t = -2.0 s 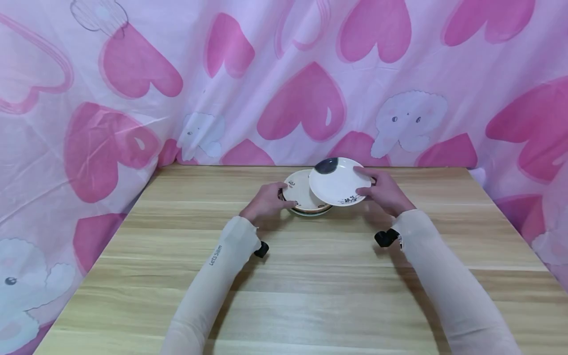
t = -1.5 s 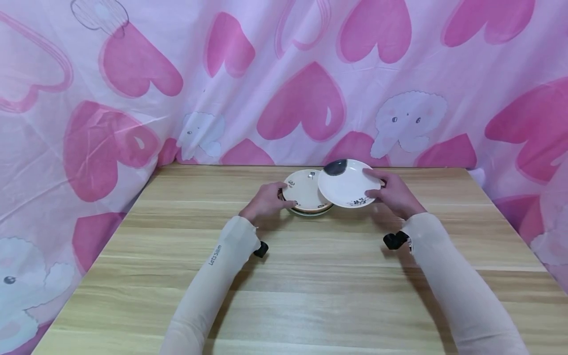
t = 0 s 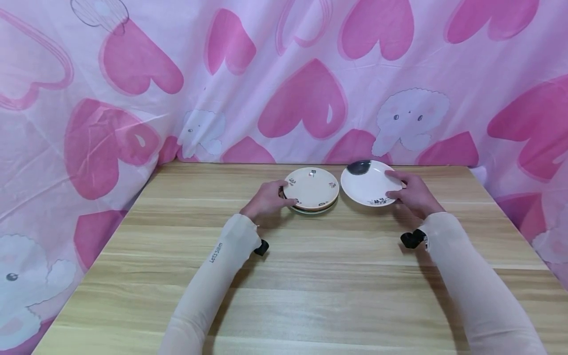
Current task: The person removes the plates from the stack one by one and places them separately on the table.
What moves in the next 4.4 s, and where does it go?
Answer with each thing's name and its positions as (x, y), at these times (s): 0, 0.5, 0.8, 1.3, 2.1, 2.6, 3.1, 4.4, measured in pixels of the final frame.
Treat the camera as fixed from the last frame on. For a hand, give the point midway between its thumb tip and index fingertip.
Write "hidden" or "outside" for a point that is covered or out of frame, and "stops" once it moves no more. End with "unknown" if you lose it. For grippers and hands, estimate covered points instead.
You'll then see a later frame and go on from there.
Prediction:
right hand: (390, 182) (390, 183) (389, 183) (390, 183) (389, 188) (389, 188) (390, 179) (336, 179)

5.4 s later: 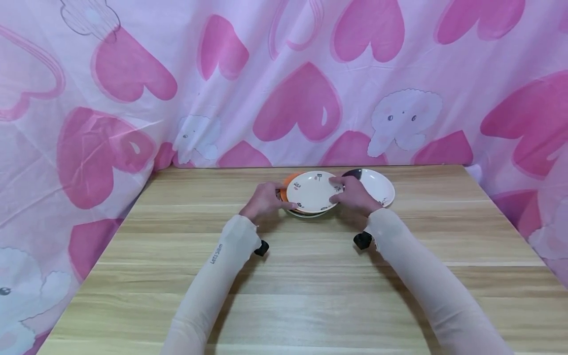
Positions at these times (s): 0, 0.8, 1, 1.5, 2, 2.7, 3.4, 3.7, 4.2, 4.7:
cream plate with small motifs: (314, 191) (318, 192) (319, 191) (330, 189) (337, 190) (350, 193) (356, 197) (359, 200) (366, 204) (373, 207)
right hand: (332, 189) (333, 189) (335, 188) (346, 186) (352, 188) (367, 189) (373, 194) (375, 196) (382, 197) (388, 201)

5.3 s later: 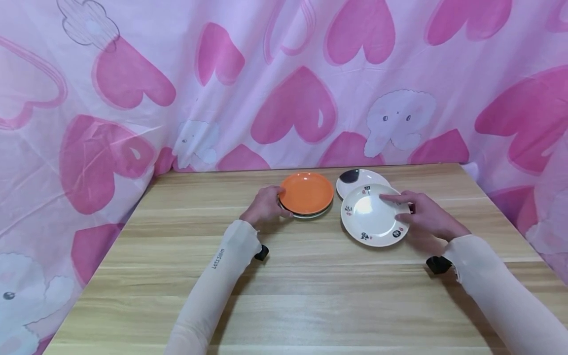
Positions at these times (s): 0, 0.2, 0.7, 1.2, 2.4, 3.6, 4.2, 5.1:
cream plate with small motifs: (375, 215) (376, 221) (381, 228) (384, 236) (389, 241) stops
right hand: (391, 208) (391, 213) (394, 220) (397, 228) (400, 234) (399, 233) (401, 234) (393, 205)

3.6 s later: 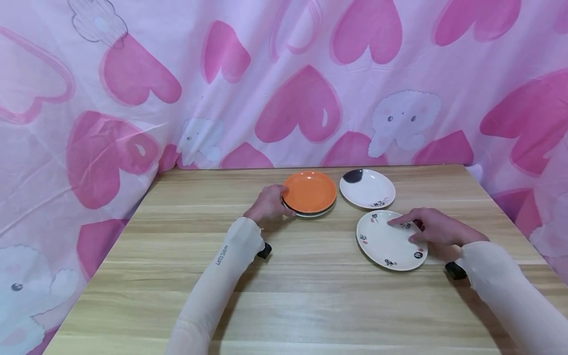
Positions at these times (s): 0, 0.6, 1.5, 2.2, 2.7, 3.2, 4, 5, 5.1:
right hand: (403, 234) (405, 234) (396, 206) (347, 179) (334, 190) (330, 190) (329, 193) (329, 188) (329, 188)

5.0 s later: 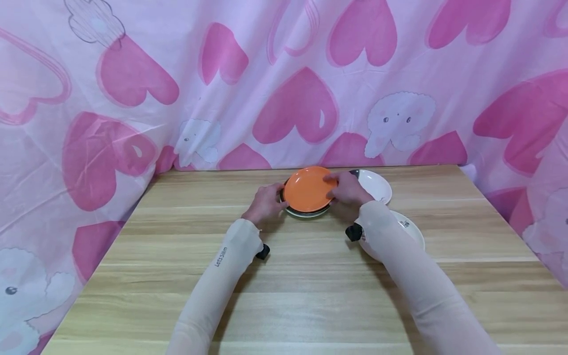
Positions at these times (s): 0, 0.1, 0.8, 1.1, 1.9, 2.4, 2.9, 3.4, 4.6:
orange plate: (311, 189) (310, 189) (313, 183) (315, 182) (316, 185) (316, 190) (315, 195) (314, 204) (317, 229)
right hand: (326, 188) (327, 188) (331, 181) (333, 179) (332, 181) (333, 182) (330, 185) (328, 194) (326, 215)

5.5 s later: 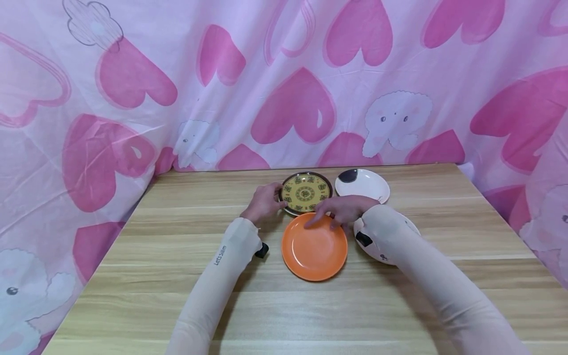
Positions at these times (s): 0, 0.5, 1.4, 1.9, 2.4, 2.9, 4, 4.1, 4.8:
yellow patterned plate with dark rim: (306, 193) (306, 193) (306, 193) (306, 193) (306, 193) (301, 193) (291, 195) (289, 196) (284, 190)
left hand: (286, 196) (286, 196) (286, 196) (286, 195) (285, 194) (283, 193) (280, 195) (280, 195) (273, 192)
right hand: (321, 229) (322, 231) (326, 234) (324, 213) (330, 190) (331, 190) (326, 194) stops

